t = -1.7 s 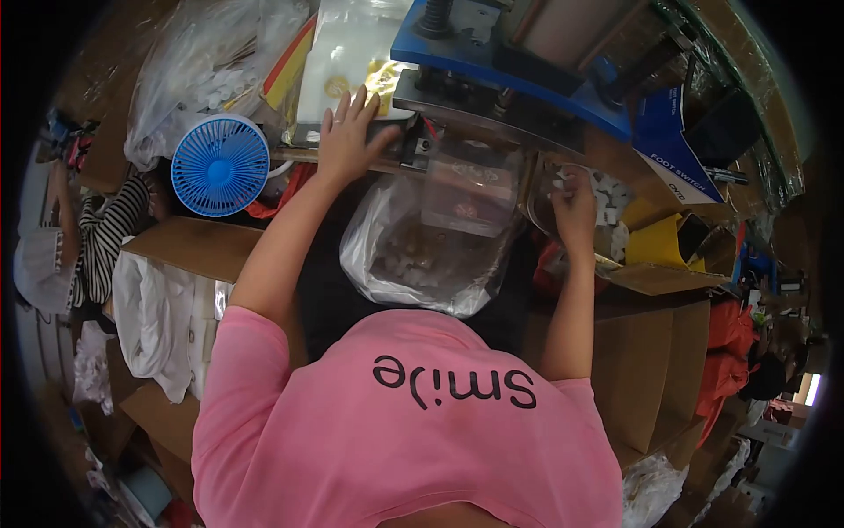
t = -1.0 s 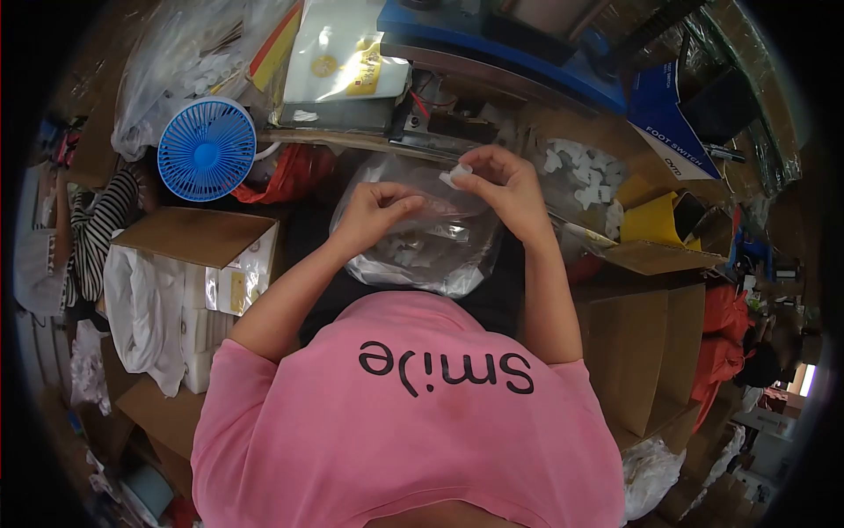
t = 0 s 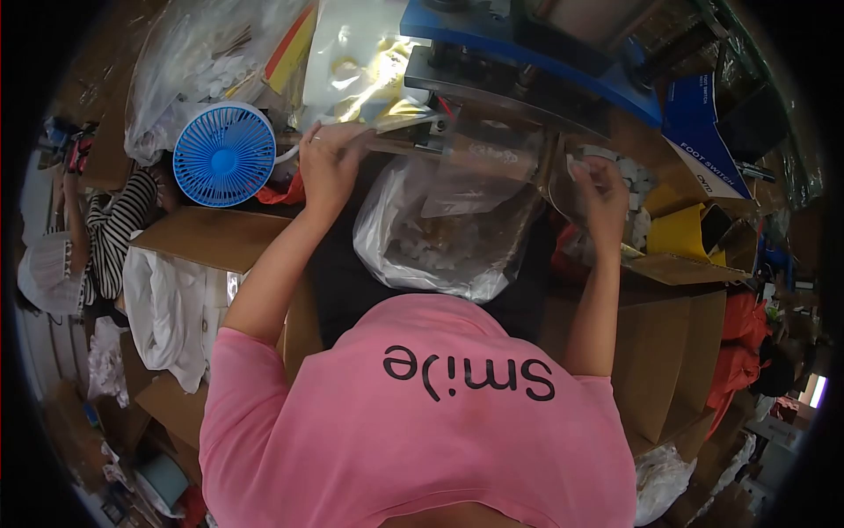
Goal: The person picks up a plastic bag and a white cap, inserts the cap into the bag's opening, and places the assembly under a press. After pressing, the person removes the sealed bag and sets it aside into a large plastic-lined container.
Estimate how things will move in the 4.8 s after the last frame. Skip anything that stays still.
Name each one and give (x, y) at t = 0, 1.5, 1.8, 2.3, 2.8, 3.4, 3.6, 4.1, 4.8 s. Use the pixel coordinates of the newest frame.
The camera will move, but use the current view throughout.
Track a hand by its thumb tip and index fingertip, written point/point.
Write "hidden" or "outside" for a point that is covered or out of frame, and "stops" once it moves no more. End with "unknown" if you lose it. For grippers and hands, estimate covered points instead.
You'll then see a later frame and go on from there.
clear printed plastic pouch: (372, 95) (485, 168) hidden hidden hidden hidden hidden hidden hidden
clear printed plastic pouch: hidden (372, 105) (430, 179) (487, 184) (486, 160) hidden hidden hidden hidden
clear printed plastic pouch: hidden hidden (362, 55) (362, 55) (366, 79) (453, 216) (473, 185) (486, 164) hidden
clear printed plastic pouch: hidden hidden hidden hidden hidden (363, 54) (363, 54) (359, 51) (446, 211)
white spout cap: hidden (583, 169) (489, 190) (500, 115) hidden hidden hidden hidden hidden
white spout cap: hidden hidden hidden hidden (599, 186) (490, 188) (495, 129) hidden hidden
white spout cap: hidden hidden hidden hidden hidden hidden hidden (582, 162) (482, 190)
left hand: (367, 142)/(364, 131) (372, 141)/(374, 134) (437, 206)/(436, 198) (479, 144)/(479, 155) (390, 144)/(383, 104) (456, 216)/(455, 214) (470, 174)/(468, 178) (412, 95)/(391, 61) (446, 212)/(447, 209)
right hand: (577, 171)/(582, 160) (587, 170)/(591, 160) (494, 199)/(495, 178) (610, 181)/(621, 171) (597, 182)/(600, 174) (495, 193)/(495, 172) (542, 162)/(550, 139) (576, 167)/(581, 158) (488, 196)/(487, 176)

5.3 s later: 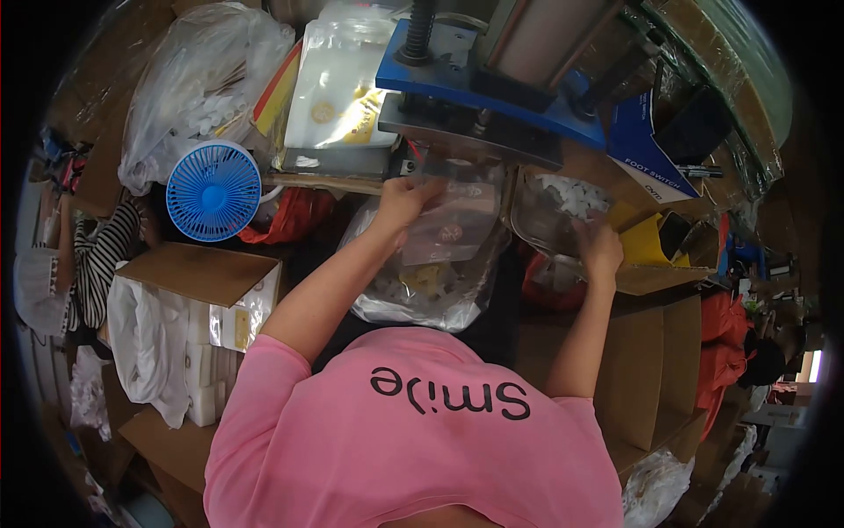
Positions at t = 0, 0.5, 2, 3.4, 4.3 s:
clear printed plastic pouch: (451, 215) (450, 198) hidden hidden hidden
clear printed plastic pouch: (342, 95) (346, 135) (452, 201) hidden hidden
clear printed plastic pouch: hidden hidden (340, 96) (437, 245) (453, 202)
left hand: (444, 179)/(445, 192) (358, 182)/(354, 157) (372, 156)/(358, 121) (421, 241)/(414, 239) (390, 140)/(381, 118)
right hand: (578, 223)/(591, 213) (553, 203)/(561, 195) (565, 197)/(585, 188) (498, 223)/(498, 216) (528, 229)/(533, 214)

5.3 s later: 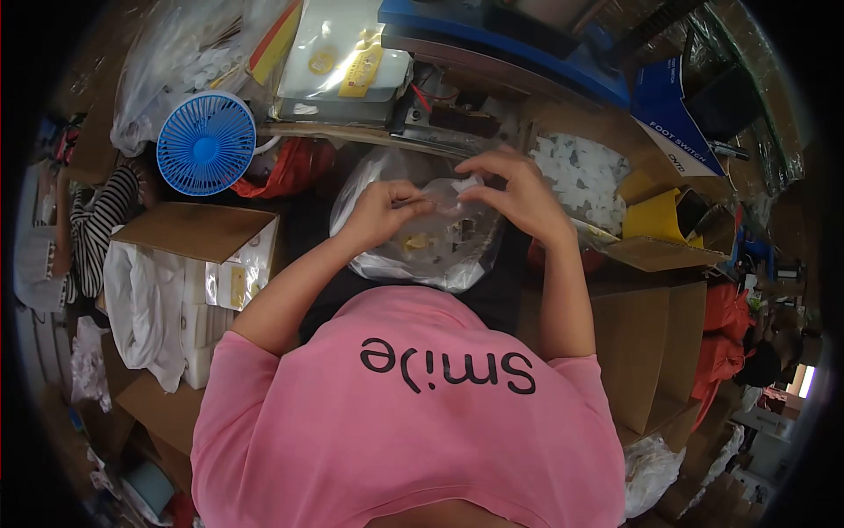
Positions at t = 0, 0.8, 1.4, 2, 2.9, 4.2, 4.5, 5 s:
clear printed plastic pouch: (433, 209) (458, 161) hidden hidden hidden hidden hidden hidden
clear printed plastic pouch: (340, 53) (329, 44) (342, 68) (441, 194) (455, 176) hidden hidden hidden
clear printed plastic pouch: hidden hidden hidden (344, 57) (344, 57) (433, 204) (456, 164) (449, 149)
white spout cap: hidden hidden (555, 163) (472, 165) (472, 112) hidden hidden hidden
white spout cap: hidden hidden hidden hidden hidden (467, 173) (469, 107) (466, 111)
left hand: (431, 208)/(425, 203) (382, 103)/(360, 64) (337, 131)/(348, 115) (435, 196)/(434, 200) (450, 155)/(447, 166) (432, 203)/(433, 201) (449, 141)/(446, 153) (373, 95)/(353, 62)
right hand: (475, 191)/(469, 172) (535, 174)/(536, 158) (553, 165)/(559, 153) (475, 171)/(472, 151) (544, 144)/(552, 130) (470, 189)/(466, 167) (543, 153)/(554, 134) (546, 157)/(553, 135)

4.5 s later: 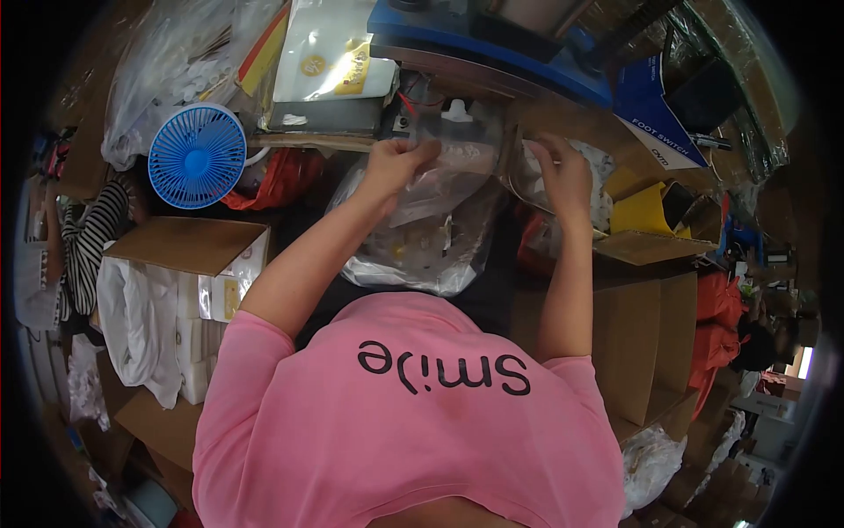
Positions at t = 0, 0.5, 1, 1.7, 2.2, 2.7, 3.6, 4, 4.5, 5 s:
clear printed plastic pouch: (331, 55) (329, 51) (386, 137) (436, 182) (438, 159) (438, 159) hidden hidden hidden hidden
clear printed plastic pouch: hidden hidden (328, 55) (328, 55) (328, 55) (386, 156) (430, 167) (447, 163) hidden hidden
clear printed plastic pouch: hidden hidden hidden hidden hidden (328, 54) (328, 54) (332, 89) (421, 202) (444, 172)
white spout cap: hidden hidden (554, 164) (456, 129) hidden hidden hidden hidden hidden hidden
white spout cap: hidden hidden hidden hidden hidden hidden hidden (547, 166) (458, 178) hidden
left hand: (437, 147)/(435, 159) (361, 104)/(340, 72) (370, 155)/(376, 148) (432, 180)/(430, 188) (386, 95)/(371, 82) (382, 177)/(379, 177) (415, 124)/(416, 124) (330, 132)/(328, 127) (420, 203)/(416, 201) (434, 137)/(435, 147)
right hand: (529, 155)/(539, 135) (532, 159)/(538, 136) (552, 171)/(554, 154) (493, 151)/(494, 133) (534, 166)/(539, 152) (499, 159)/(501, 138) (521, 189)/(525, 176) (541, 172)/(553, 153) (464, 186)/(459, 165) (544, 186)/(552, 174)

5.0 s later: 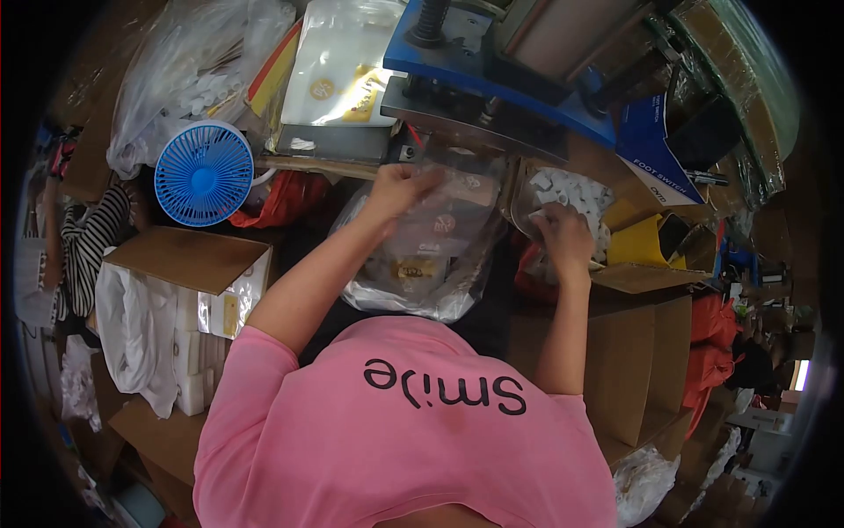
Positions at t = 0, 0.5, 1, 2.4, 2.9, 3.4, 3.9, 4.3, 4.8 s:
clear printed plastic pouch: (340, 77) (349, 124) (273, 88) (444, 205) (450, 202) hidden hidden hidden hidden
clear printed plastic pouch: hidden hidden (347, 94) (347, 94) (378, 162) (441, 222) (448, 196) (448, 196) hidden
clear printed plastic pouch: hidden hidden hidden hidden (344, 79) (344, 79) (344, 79) (343, 108) (415, 228)
white spout cap: hidden (550, 197) (515, 181) hidden hidden hidden hidden hidden hidden
white spout cap: hidden hidden hidden hidden (517, 193) (468, 181) hidden hidden hidden
white spout cap: hidden hidden hidden hidden hidden hidden hidden (546, 179) (464, 214)
left hand: (440, 170)/(441, 180) (332, 158)/(332, 144) (283, 92)/(277, 87) (436, 164)/(429, 172) (360, 184)/(360, 180) (431, 222)/(431, 225) (415, 149)/(411, 147) (337, 167)/(341, 149) (406, 234)/(408, 229)
right hand: (544, 219)/(552, 207) (553, 201)/(561, 191) (523, 193)/(519, 177) (538, 232)/(540, 221) (516, 202)/(520, 187) (482, 196)/(485, 172) (535, 186)/(538, 171) (543, 187)/(549, 173) (470, 216)/(467, 203)

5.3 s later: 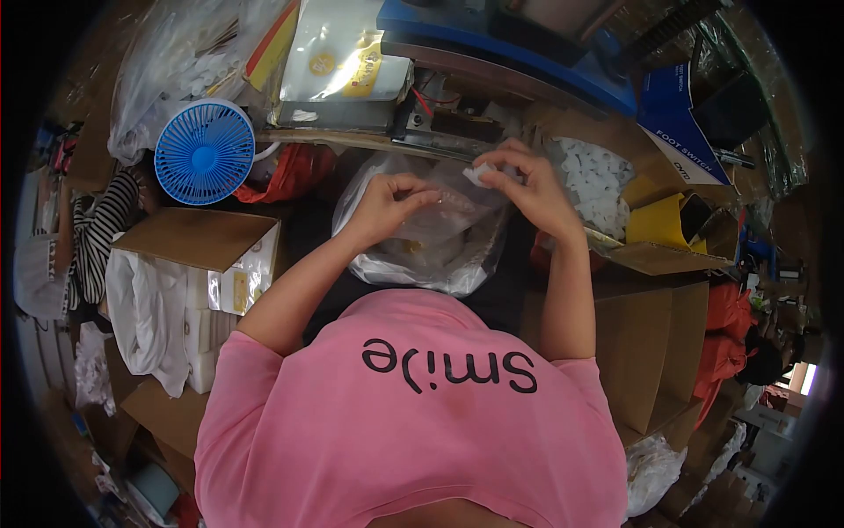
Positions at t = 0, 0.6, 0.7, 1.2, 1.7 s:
clear printed plastic pouch: (438, 209) (453, 176) (453, 176) (453, 176) hidden
clear printed plastic pouch: (343, 54) (343, 54) (343, 54) (372, 150) (431, 212)
white spout cap: (479, 174) (475, 144) (474, 139) (471, 115) hidden
white spout cap: hidden (552, 181) (550, 187) (521, 159) (475, 166)
left hand: (435, 201)/(436, 198) (436, 135)/(434, 136) (396, 91)/(379, 70) (383, 163)/(381, 160) (421, 194)/(426, 192)
right hand: (484, 185)/(477, 169) (548, 177)/(549, 159) (540, 188)/(540, 172) (521, 162)/(525, 139) (472, 172)/(469, 143)

